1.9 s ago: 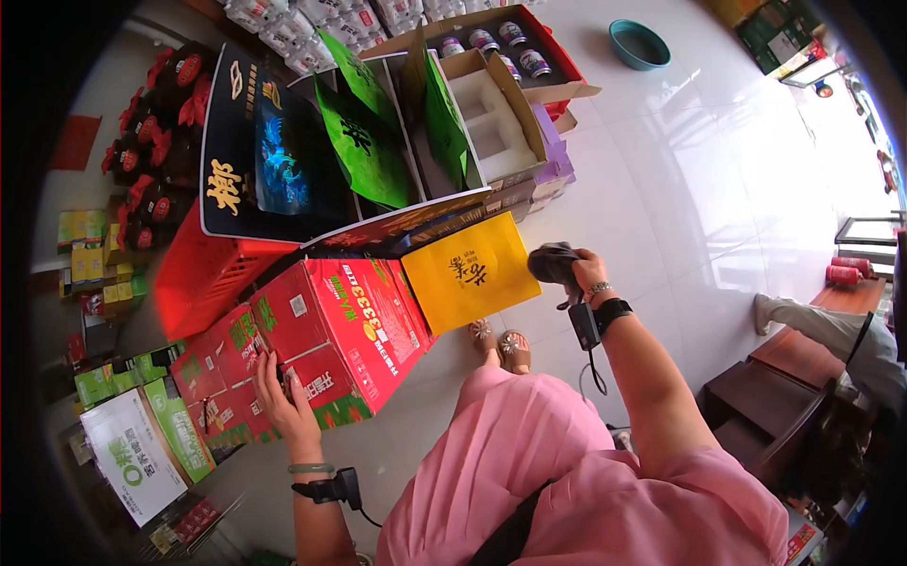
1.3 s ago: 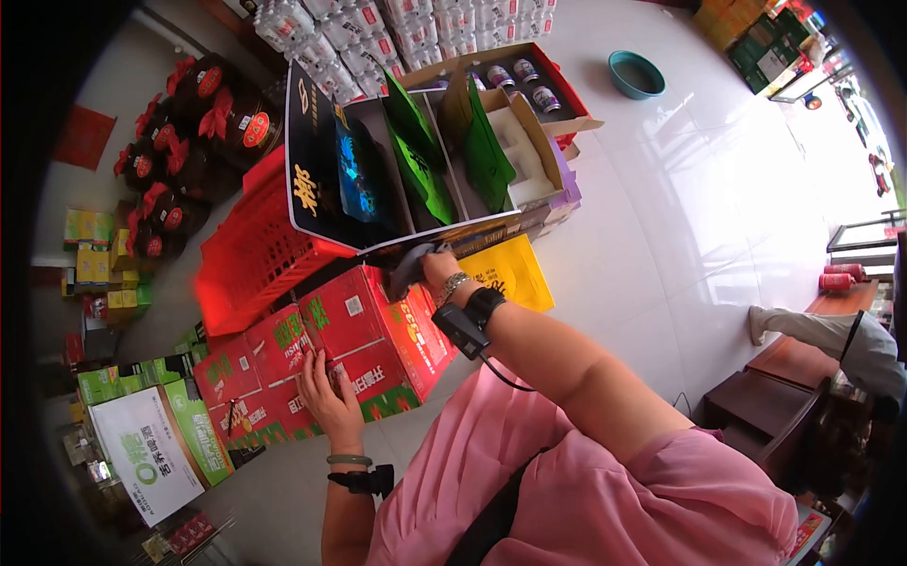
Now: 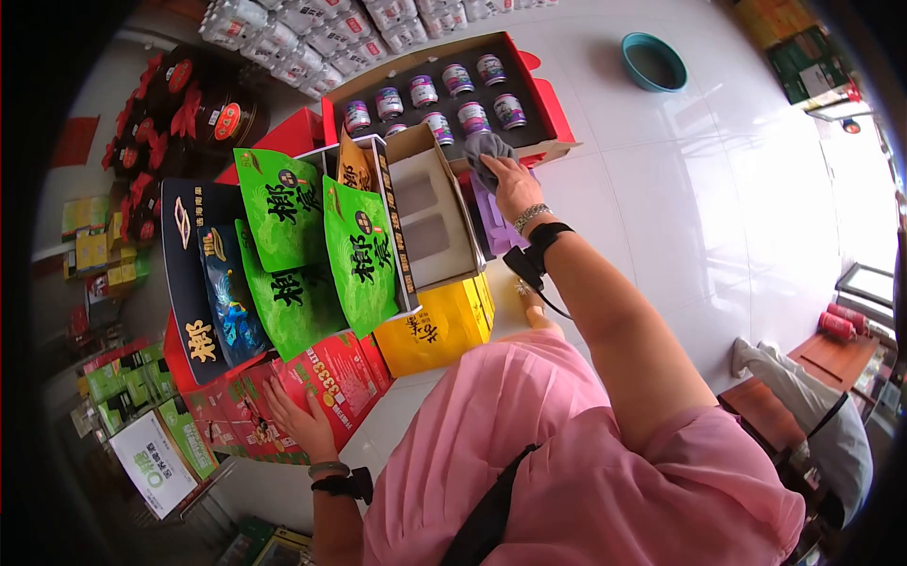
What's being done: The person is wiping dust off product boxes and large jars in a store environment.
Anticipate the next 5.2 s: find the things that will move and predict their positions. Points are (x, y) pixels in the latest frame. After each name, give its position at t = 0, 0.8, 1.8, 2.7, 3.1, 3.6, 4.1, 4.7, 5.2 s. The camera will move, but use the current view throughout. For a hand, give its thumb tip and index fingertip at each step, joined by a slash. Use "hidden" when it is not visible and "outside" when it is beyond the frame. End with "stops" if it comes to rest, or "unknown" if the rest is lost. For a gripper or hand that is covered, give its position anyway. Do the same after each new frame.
gray cleaning cloth: (486, 156) (484, 148) (538, 228) (530, 259) (552, 285) (544, 369) (733, 211) (750, 70) (727, 48)
left hand: (306, 391)/(271, 378) (310, 388)/(272, 376) (308, 392)/(265, 381) (307, 388)/(268, 378) (306, 397)/(270, 386) (472, 403)/(458, 368) (732, 218)/(718, 176) (751, 69)/(733, 42) (700, 38)/(695, 31)
right hand: (506, 185)/(486, 157) (499, 169)/(483, 159) (548, 206)/(542, 212) (534, 252)/(517, 246) (581, 247)/(555, 253) (566, 380)/(539, 338) (768, 232)/(754, 215) (767, 81)/(763, 80) (754, 55)/(749, 56)

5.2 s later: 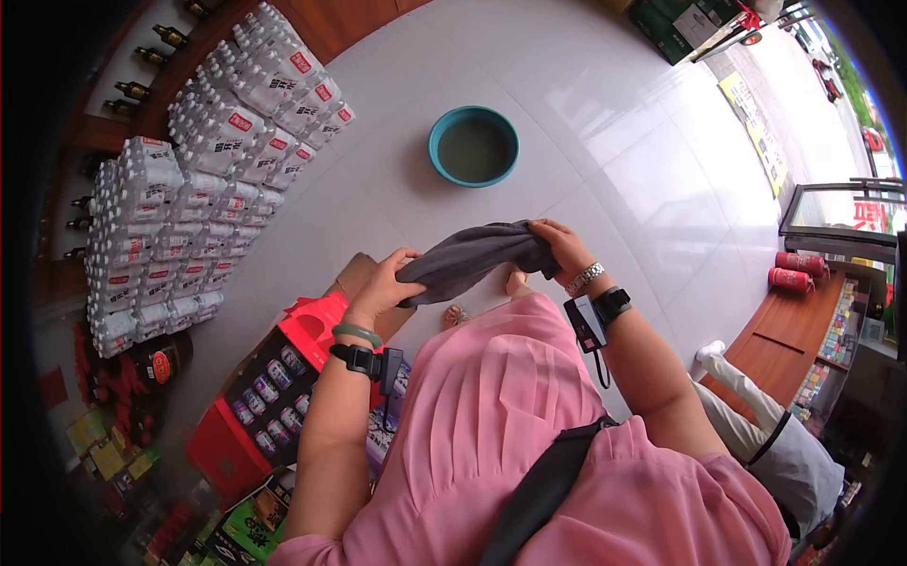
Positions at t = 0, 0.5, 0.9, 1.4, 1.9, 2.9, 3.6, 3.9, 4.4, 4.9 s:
gray cleaning cloth: (475, 256) (484, 136) (470, 138) (465, 156) (461, 144) (461, 138) (466, 143) (462, 139) (464, 139) (469, 132)
left hand: (422, 288)/(422, 256) (454, 138)/(451, 135) (457, 134)/(452, 135) (463, 149)/(456, 151) (456, 138)/(462, 143) (453, 130)/(459, 135) (456, 130)/(463, 142) (457, 128)/(462, 131) (460, 128)/(457, 131) (459, 125)/(467, 136)
right hand: (532, 221)/(523, 226) (512, 133)/(511, 136) (491, 138)/(497, 138) (475, 155)/(474, 150) (455, 139)/(459, 139) (454, 137)/(456, 138) (469, 145)/(468, 137) (455, 135)/(456, 136) (471, 142)/(476, 140) (470, 129)/(470, 124)

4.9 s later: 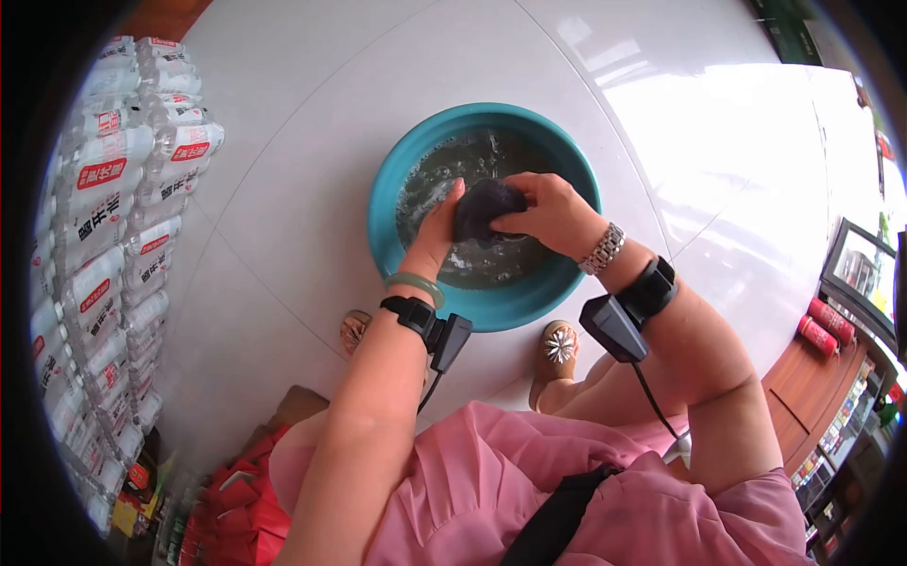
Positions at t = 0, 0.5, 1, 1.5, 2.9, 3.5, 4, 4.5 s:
gray cleaning cloth: (485, 209) (460, 216) (492, 249) (488, 237) (461, 276) (490, 250) (504, 275) hidden
left hand: (456, 178)/(475, 195) (472, 216)/(473, 201) (497, 256)/(494, 237) (475, 248)/(473, 230) (488, 263)/(481, 265) (485, 258)/(476, 236) (493, 291)/(478, 209) unknown
right hand: (496, 226)/(492, 193) (497, 269)/(473, 245) (503, 251)/(487, 225) (490, 268)/(484, 232) (486, 254)/(440, 232) (498, 262)/(490, 244) (528, 298)/(524, 249) unknown

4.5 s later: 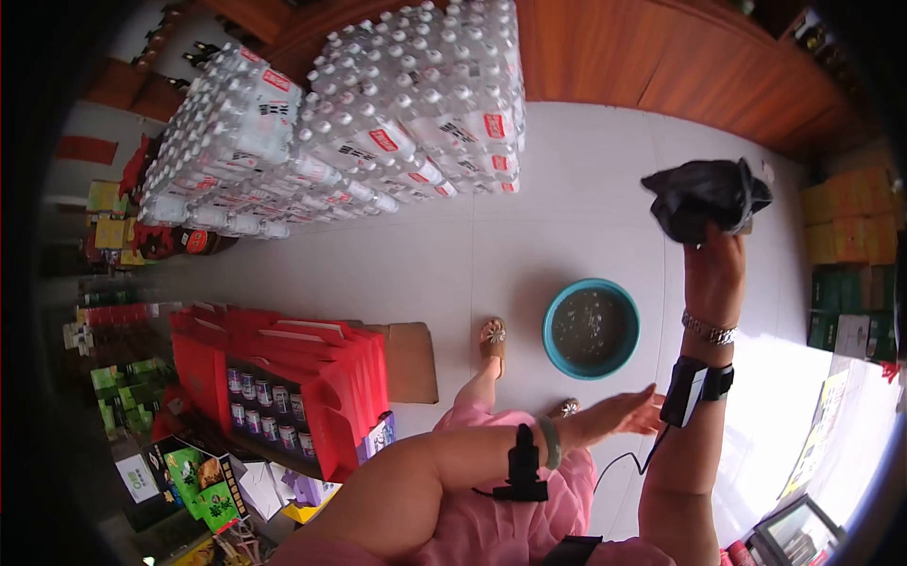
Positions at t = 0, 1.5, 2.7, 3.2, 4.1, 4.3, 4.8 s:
gray cleaning cloth: (704, 198) (102, 131) (114, 270) (110, 261) (114, 248) (104, 238) (119, 208)
left hand: (650, 386)/(667, 396) (132, 177)/(143, 159) (111, 303)/(112, 296) (107, 292)/(106, 288) (105, 250)/(110, 245) (100, 242)/(105, 235) (112, 222)/(114, 218)
right hand: (714, 233)/(711, 202) (102, 130)/(105, 125) (116, 249)/(118, 252) (107, 239)/(108, 241) (117, 231)/(118, 229) (110, 225)/(115, 226) (124, 199)/(127, 193)

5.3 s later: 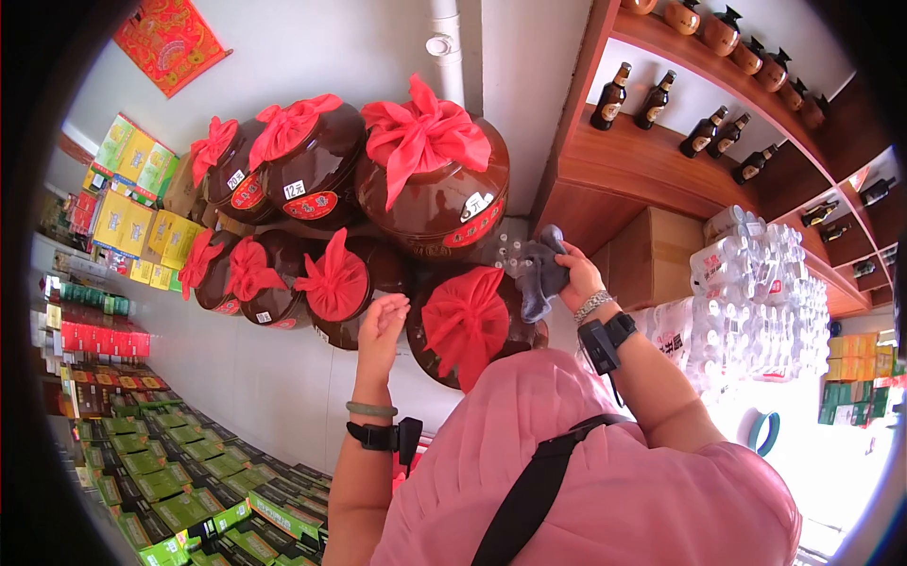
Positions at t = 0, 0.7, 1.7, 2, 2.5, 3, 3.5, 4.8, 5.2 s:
gray cleaning cloth: (540, 272) (492, 165) (424, 100) (492, 127) (460, 189) (509, 191) (515, 171) (462, 201) (388, 208)
left hand: (401, 310)/(401, 296) (420, 224)/(390, 203) (433, 226)/(398, 205) (432, 226)/(397, 202) (420, 232)/(388, 204) (427, 214)/(411, 203) (422, 218)/(391, 186) (393, 317)/(368, 296) (404, 437)/(387, 428)
right hand: (556, 256)/(550, 237) (496, 166)/(503, 144) (432, 113)/(416, 108) (492, 129)/(491, 117) (465, 209)/(452, 187) (512, 178)/(510, 175) (510, 178)/(516, 172) (468, 201)/(461, 189) (408, 220)/(389, 212)

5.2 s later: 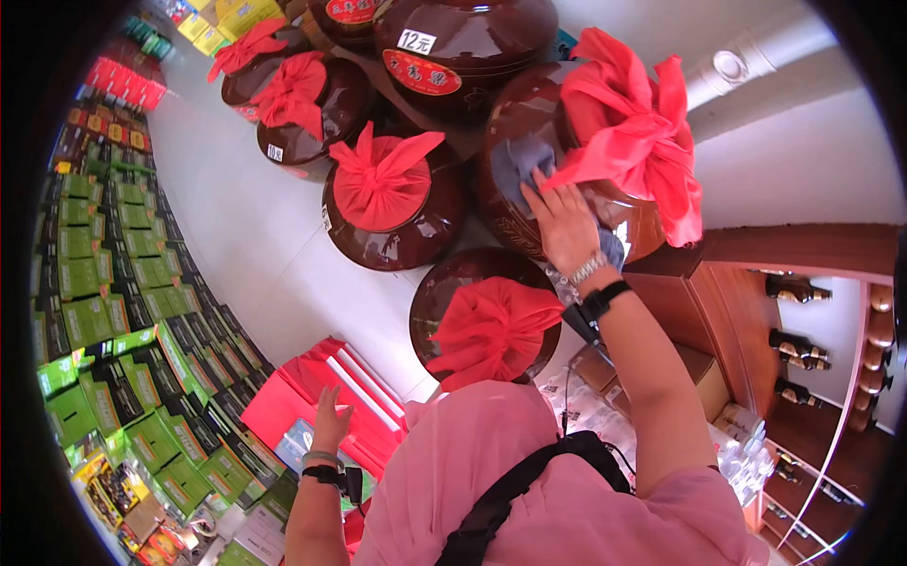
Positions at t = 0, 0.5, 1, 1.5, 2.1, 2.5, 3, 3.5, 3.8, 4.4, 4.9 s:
gray cleaning cloth: (531, 177) (542, 58) (476, 192) (541, 259) (520, 177) (656, 246) (496, 165) (464, 154) (526, 263) (578, 357) (546, 279)
left hand: (352, 408)/(338, 385) (367, 448)/(355, 434) (368, 447)/(357, 433) (370, 443)/(360, 428) (372, 434)/(362, 417) (379, 418)/(371, 399) (387, 408)/(379, 389) (383, 433)/(374, 418) (356, 412)/(350, 393) (419, 403)/(424, 381) (463, 442)/(468, 421)
right hand: (543, 213)/(529, 182) (523, 76)/(536, 72) (475, 203)/(477, 192) (542, 272)/(536, 259) (552, 213)/(534, 186) (644, 260)/(654, 235) (511, 188)/(494, 167) (480, 175)/(479, 168) (527, 278)/(521, 271) (590, 352)/(591, 337) (537, 311)/(538, 293)

